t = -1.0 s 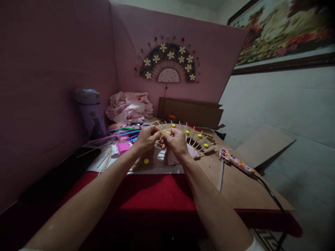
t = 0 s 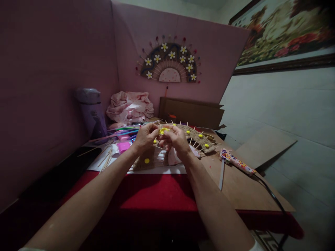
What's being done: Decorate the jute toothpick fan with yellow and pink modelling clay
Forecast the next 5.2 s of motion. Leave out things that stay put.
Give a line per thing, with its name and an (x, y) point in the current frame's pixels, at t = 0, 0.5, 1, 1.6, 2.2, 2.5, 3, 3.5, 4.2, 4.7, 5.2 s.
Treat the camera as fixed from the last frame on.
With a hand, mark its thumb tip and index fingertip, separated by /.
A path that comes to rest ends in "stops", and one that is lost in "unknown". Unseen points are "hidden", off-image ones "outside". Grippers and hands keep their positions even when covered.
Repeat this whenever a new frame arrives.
clear bag of orange and yellow clay: (163, 132) (163, 130) (161, 119) (162, 122) (162, 124) (160, 125) (163, 125) (163, 126) (164, 130) (164, 131) (158, 134)
left hand: (162, 130)/(159, 133) (159, 129)/(157, 132) (158, 131)/(162, 131) (162, 131)/(166, 122) (162, 130)/(162, 129) (157, 129)/(157, 131) (161, 129)/(163, 128) (163, 130)/(163, 128) (165, 134)/(164, 131) (166, 131)/(163, 130) (160, 126)/(156, 128)
right hand: (162, 131)/(163, 127) (163, 128)/(163, 129) (165, 133)/(164, 129) (167, 129)/(164, 130) (172, 134)/(166, 134) (168, 136)/(162, 136) (169, 134)/(164, 135) (167, 133)/(164, 136) (163, 133)/(163, 138) (172, 124)/(172, 132) (162, 128)/(164, 129)

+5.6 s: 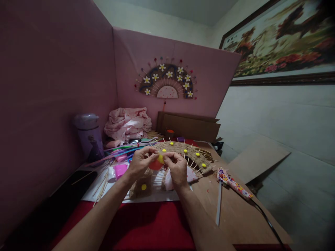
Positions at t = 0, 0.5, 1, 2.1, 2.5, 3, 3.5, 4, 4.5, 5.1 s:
left hand: (161, 155)/(158, 155) (158, 156)/(157, 159) (156, 155)/(156, 158) (156, 157)/(156, 162) (158, 156)/(156, 159) (158, 158)/(156, 160) (159, 158)/(158, 161) (160, 156)/(155, 158) (157, 151)/(152, 154) (161, 158)/(156, 159)
right hand: (163, 154)/(164, 157) (162, 156)/(161, 159) (162, 157)/(160, 159) (163, 159)/(162, 163) (161, 158)/(160, 160) stops

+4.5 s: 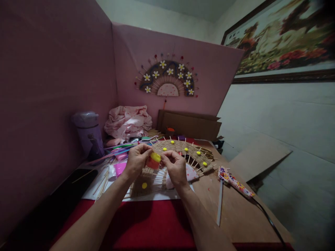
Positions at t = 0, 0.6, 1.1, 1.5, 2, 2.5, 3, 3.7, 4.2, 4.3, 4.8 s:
left hand: (157, 149)/(152, 152) (162, 156)/(157, 158) (159, 153)/(155, 154) (159, 154)/(155, 156) (159, 152)/(155, 155) (159, 151)/(155, 154) (158, 150)/(154, 153) (165, 157)/(162, 157) (165, 164)/(160, 164) (165, 165)/(161, 165) (165, 162)/(162, 157)
right hand: (161, 154)/(161, 157) (159, 155)/(161, 159) (160, 154)/(162, 158) (157, 156)/(159, 159) (159, 154)/(160, 157) (162, 152)/(163, 157) (162, 151)/(163, 157) (171, 146)/(166, 153) (163, 152)/(163, 156) (163, 152)/(163, 157) (167, 152)/(165, 153)

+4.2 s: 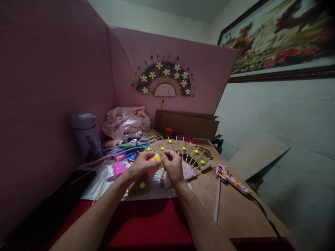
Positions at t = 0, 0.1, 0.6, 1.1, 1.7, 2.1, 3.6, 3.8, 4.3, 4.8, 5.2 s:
left hand: (162, 163)/(157, 163) (162, 164)/(158, 164) (162, 161)/(159, 156) (162, 161)/(158, 156) (161, 162)/(158, 158) (162, 162)/(159, 159) (162, 158)/(160, 158) (160, 154)/(157, 156) (161, 155)/(155, 157) stops

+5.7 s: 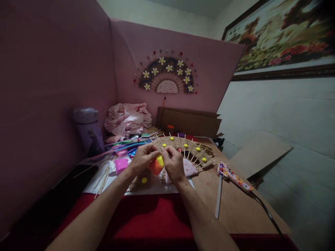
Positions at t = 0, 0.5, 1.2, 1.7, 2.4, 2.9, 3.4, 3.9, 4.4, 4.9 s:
clear bag of orange and yellow clay: (158, 164) (160, 159) (155, 162) (155, 161) (151, 161) (152, 161) stops
left hand: (164, 151)/(157, 154) (167, 160)/(163, 157) (161, 146)/(155, 157) (160, 146)/(153, 156) (157, 144)/(153, 156) (158, 145)/(152, 157) (159, 146)/(151, 157) (162, 149)/(154, 159) (159, 146)/(152, 153) (160, 150)/(158, 152)
right hand: (161, 148)/(163, 157) (166, 146)/(165, 153) (160, 148)/(162, 158) (161, 148)/(163, 158) (157, 153)/(157, 156) (157, 152)/(157, 152) (160, 152)/(159, 156) (162, 147)/(162, 151) (162, 145)/(160, 151) (159, 152)/(161, 153)

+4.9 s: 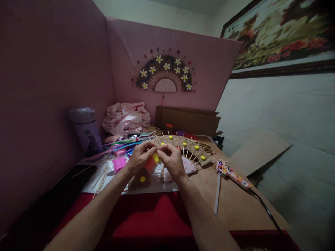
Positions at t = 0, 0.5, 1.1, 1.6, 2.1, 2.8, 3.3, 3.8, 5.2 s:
clear bag of orange and yellow clay: (152, 162) (152, 163) (152, 163) (152, 164) (152, 164) (153, 165) (153, 166) (153, 161) (163, 150)
left hand: (158, 148)/(156, 151) (157, 147)/(153, 152) (159, 150)/(156, 150) (159, 149)/(156, 151) (161, 149)/(157, 149) (162, 150)/(158, 150) (161, 149)/(158, 153) (152, 142)/(152, 145) (151, 142)/(146, 147)
right hand: (156, 150)/(159, 152) (156, 151)/(157, 153) (156, 151)/(158, 154) (156, 152)/(157, 155) (157, 152)/(157, 154) (158, 153)/(157, 156) (159, 154)/(158, 158) (159, 151)/(159, 155) (174, 142)/(172, 145)

